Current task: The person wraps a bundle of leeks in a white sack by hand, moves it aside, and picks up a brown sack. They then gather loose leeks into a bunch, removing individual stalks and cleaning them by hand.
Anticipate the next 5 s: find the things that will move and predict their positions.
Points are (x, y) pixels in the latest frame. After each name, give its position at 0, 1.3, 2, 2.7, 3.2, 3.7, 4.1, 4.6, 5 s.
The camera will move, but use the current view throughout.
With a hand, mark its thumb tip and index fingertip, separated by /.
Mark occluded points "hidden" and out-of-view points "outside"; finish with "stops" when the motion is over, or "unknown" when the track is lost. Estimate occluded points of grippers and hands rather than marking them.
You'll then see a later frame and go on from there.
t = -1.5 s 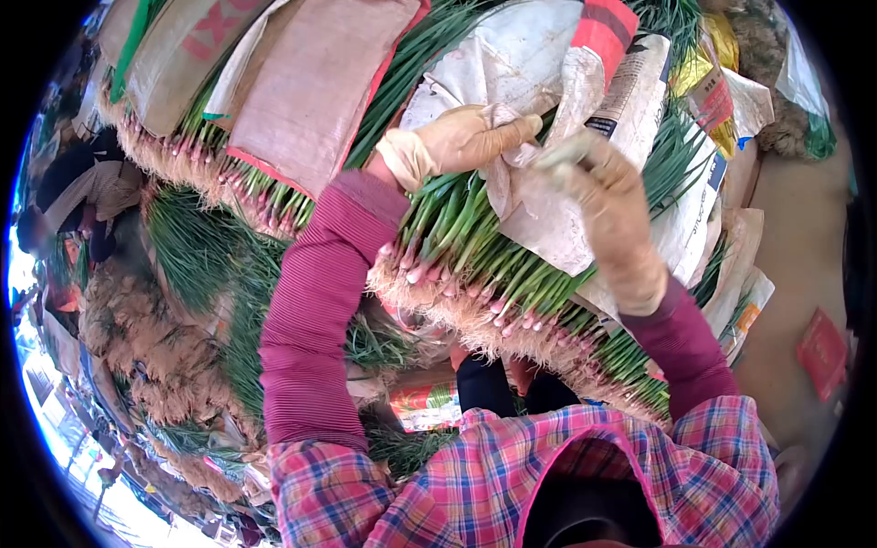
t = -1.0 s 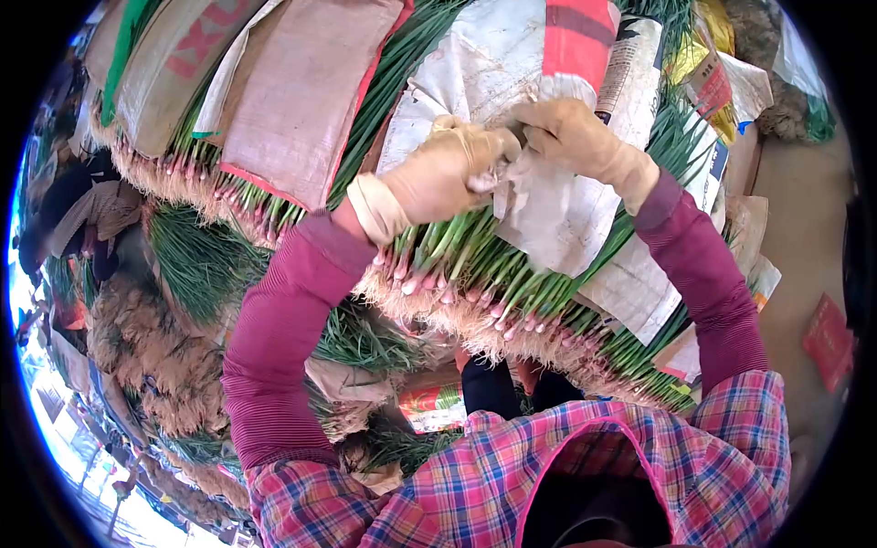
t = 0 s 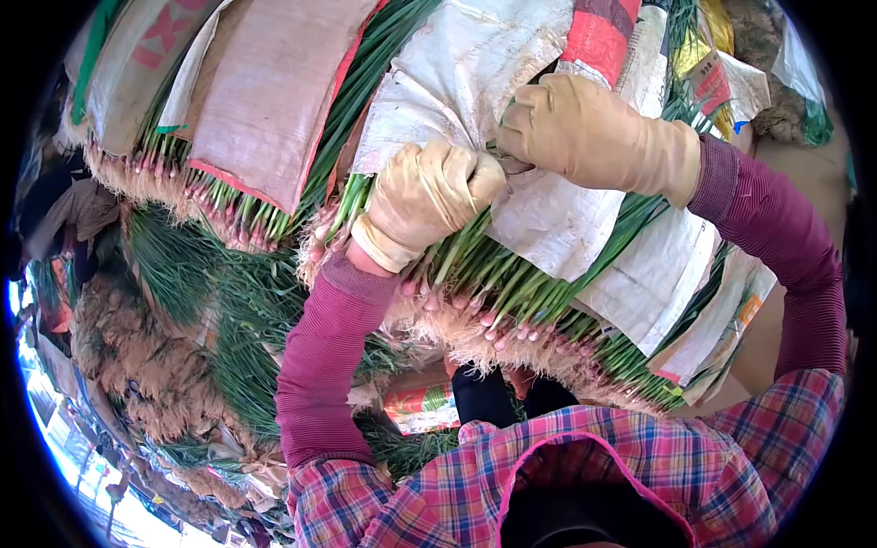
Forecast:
leek bundle wrapped in white and red sack: (473, 116) (443, 112) (458, 110) (459, 89) (461, 117) (488, 113) (497, 98) (464, 123) (465, 98)
left hand: (472, 171)/(473, 167) (463, 181)/(458, 177) (458, 194)/(447, 154) (492, 164)/(461, 139) (456, 185)/(453, 178) (427, 142)/(367, 112) (456, 115)/(398, 96) (424, 145)/(376, 133) (394, 117)/(353, 104)
right hand: (536, 139)/(517, 127) (507, 164)/(511, 164) (519, 172)/(532, 151) (487, 190)/(496, 172) (514, 173)/(508, 160) (549, 171)/(546, 163) (566, 141)/(562, 130) (524, 175)/(523, 177) (493, 144)/(499, 135)

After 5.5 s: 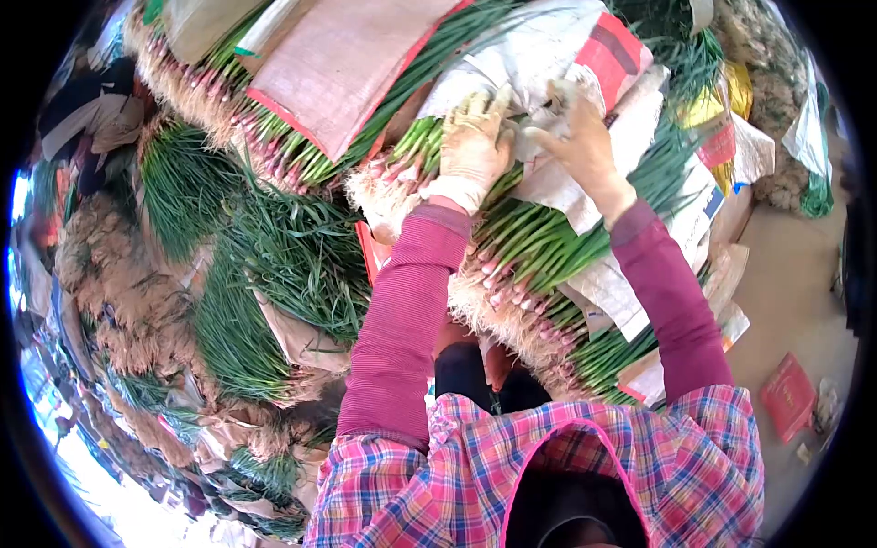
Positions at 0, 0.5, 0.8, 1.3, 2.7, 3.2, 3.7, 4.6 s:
leek bundle wrapped in white and red sack: (518, 85) (529, 111) (546, 132) (536, 112) (527, 91) (522, 88) (523, 85) (519, 104)
left hand: (509, 126)/(509, 85) (502, 97)/(446, 69) (531, 129)/(468, 91) (511, 110)/(450, 88) (521, 116)/(509, 110) (512, 117)/(493, 96) (516, 115)/(504, 103) (512, 123)/(496, 129)
right hand: (540, 119)/(559, 90) (542, 147)/(549, 131) (570, 177)/(573, 161) (556, 152)/(560, 135) (578, 134)/(575, 112) (576, 108)/(577, 95) (569, 80)/(562, 76) (553, 133)/(544, 116)

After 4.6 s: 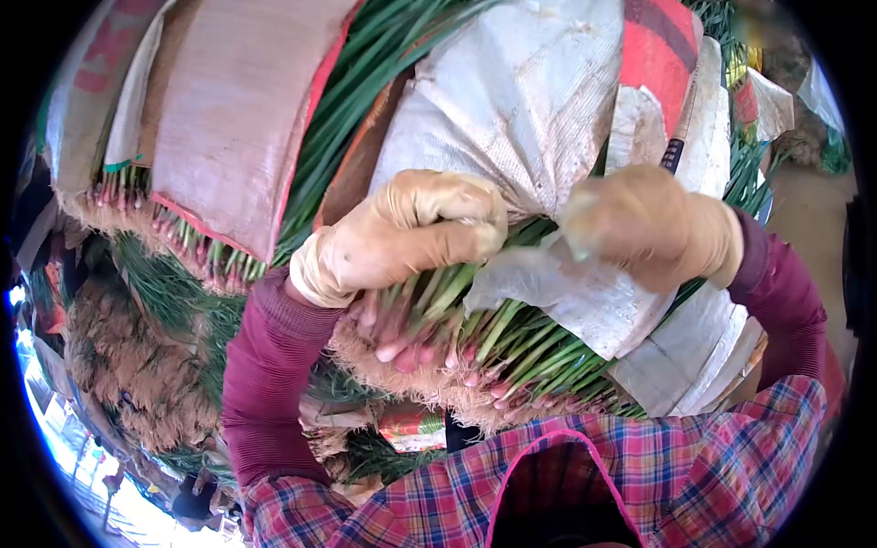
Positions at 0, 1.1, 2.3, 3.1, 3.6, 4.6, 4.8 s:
leek bundle wrapped in white and red sack: (514, 151) (548, 219) stops
pale beige frayed sack: hidden hidden (436, 468) (462, 426) (456, 493) (481, 502) (470, 515)
orange and tan sack: hidden hidden (400, 315) (400, 315) (400, 315) (428, 379) (426, 390)
left hand: (502, 258)/(470, 258) (319, 307)/(261, 254) (473, 495)/(471, 491) (466, 483)/(459, 477) (488, 492)/(485, 486) (501, 505)/(497, 498) (482, 529)/(477, 523)
right hand: (585, 237)/(570, 217) (534, 251)/(500, 163) (474, 466)/(467, 451) (457, 390)/(463, 382) (422, 443)/(412, 439) (446, 386)/(447, 374) (436, 390)/(422, 376)

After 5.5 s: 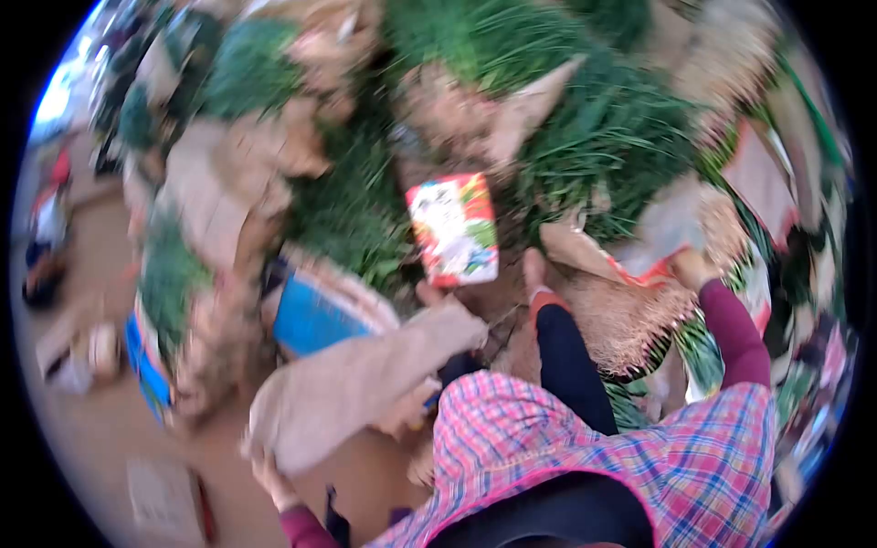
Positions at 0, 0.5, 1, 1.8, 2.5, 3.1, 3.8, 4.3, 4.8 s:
pale beige frayed sack: (356, 384) (296, 430) (280, 443) (308, 429) (317, 407) (286, 321) stops
orange and tan sack: (623, 258) (644, 237) stops
bunch of loose green leek leaves: (349, 205) (349, 205) (349, 205) (349, 205) (349, 205) (349, 205) (368, 209) (367, 227) (291, 277)
left hand: (269, 445)/(257, 432) (230, 505)/(218, 494) (225, 538)/(222, 530) (311, 487)/(297, 479) (331, 482)/(322, 476) (328, 361)/(340, 352) (336, 229)/(339, 244) (321, 241)/(322, 244) (233, 323)/(221, 304)
right hand: (669, 266)/(678, 267) (423, 343)/(387, 304) (203, 399)/(195, 395) (270, 416)/(283, 408) (280, 405)/(282, 394) (326, 247)/(341, 249) (396, 166)/(405, 162) (387, 197)/(396, 197) (351, 270)/(358, 272)

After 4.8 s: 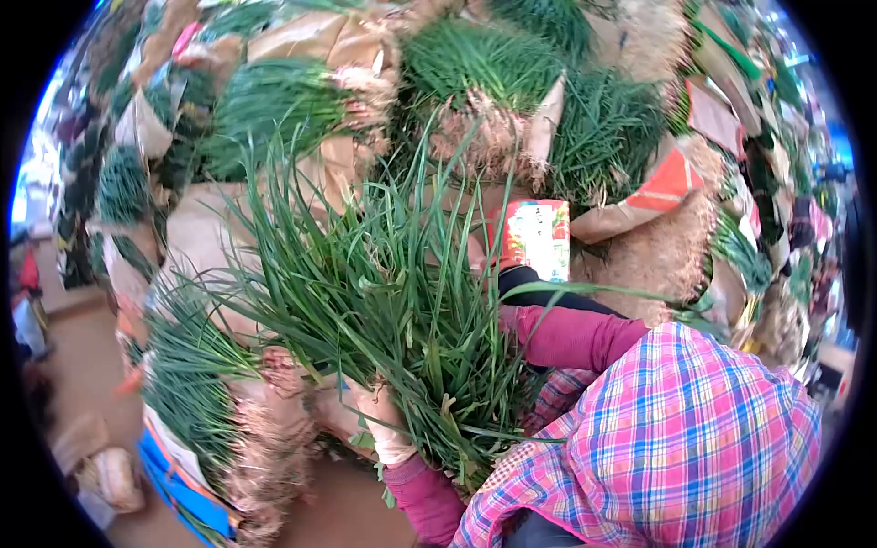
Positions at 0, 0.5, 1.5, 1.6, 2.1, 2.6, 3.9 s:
bunch of loose green leek leaves: (404, 308) (575, 133) (596, 129) stops
colourful printed box: (536, 241) (534, 250) (532, 265) (531, 265) (564, 268) (564, 268) hidden
left hand: (384, 364)/(343, 353) (596, 122)/(544, 108) (399, 329)/(399, 336) (408, 343)/(412, 350) (427, 341)/(432, 346) (451, 309)/(455, 313) (447, 271)/(451, 272)
right hand: (481, 273)/(479, 278) (632, 153)/(620, 158) (540, 230)/(541, 224) (537, 224)/(537, 216) (564, 178)/(553, 176) (599, 132)/(594, 131) (395, 167)/(385, 166)

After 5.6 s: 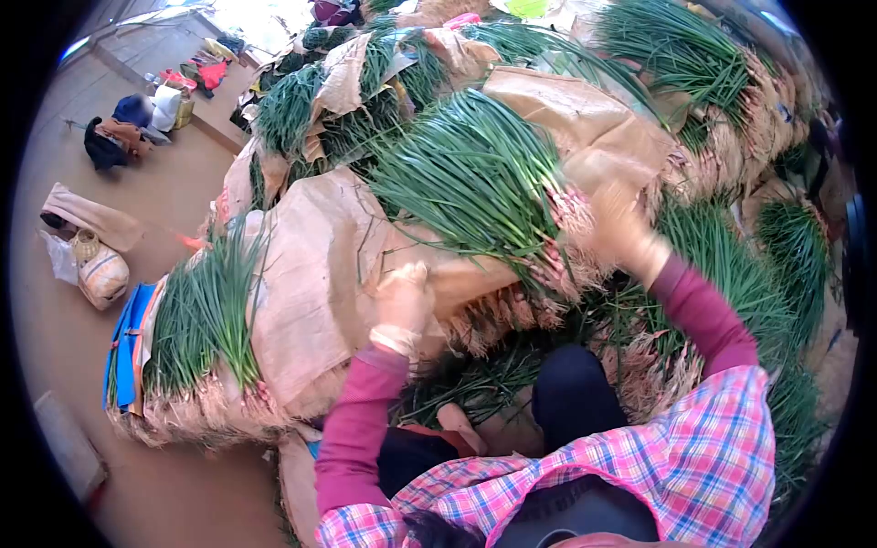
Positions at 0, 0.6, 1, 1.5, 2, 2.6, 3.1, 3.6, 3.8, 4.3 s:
tan brown sack: (473, 267) (334, 172) (263, 196) (134, 358) (323, 522) (325, 545) outside (341, 523) (343, 513) (338, 502)
bunch of leeks with pink bulbs: (486, 181) (443, 136) (458, 170) (413, 211) stops
left hand: (421, 274)/(422, 264) (172, 101)/(171, 93) unknown
right hand: (571, 221)/(559, 174) (520, 196)/(523, 179) (571, 210)/(563, 210) (297, 330)/(278, 293) (310, 457)/(300, 447) (243, 441)/(240, 439) (186, 436)/(188, 432) (276, 473)/(266, 467) (324, 450)/(309, 446) (348, 411)/(344, 405)

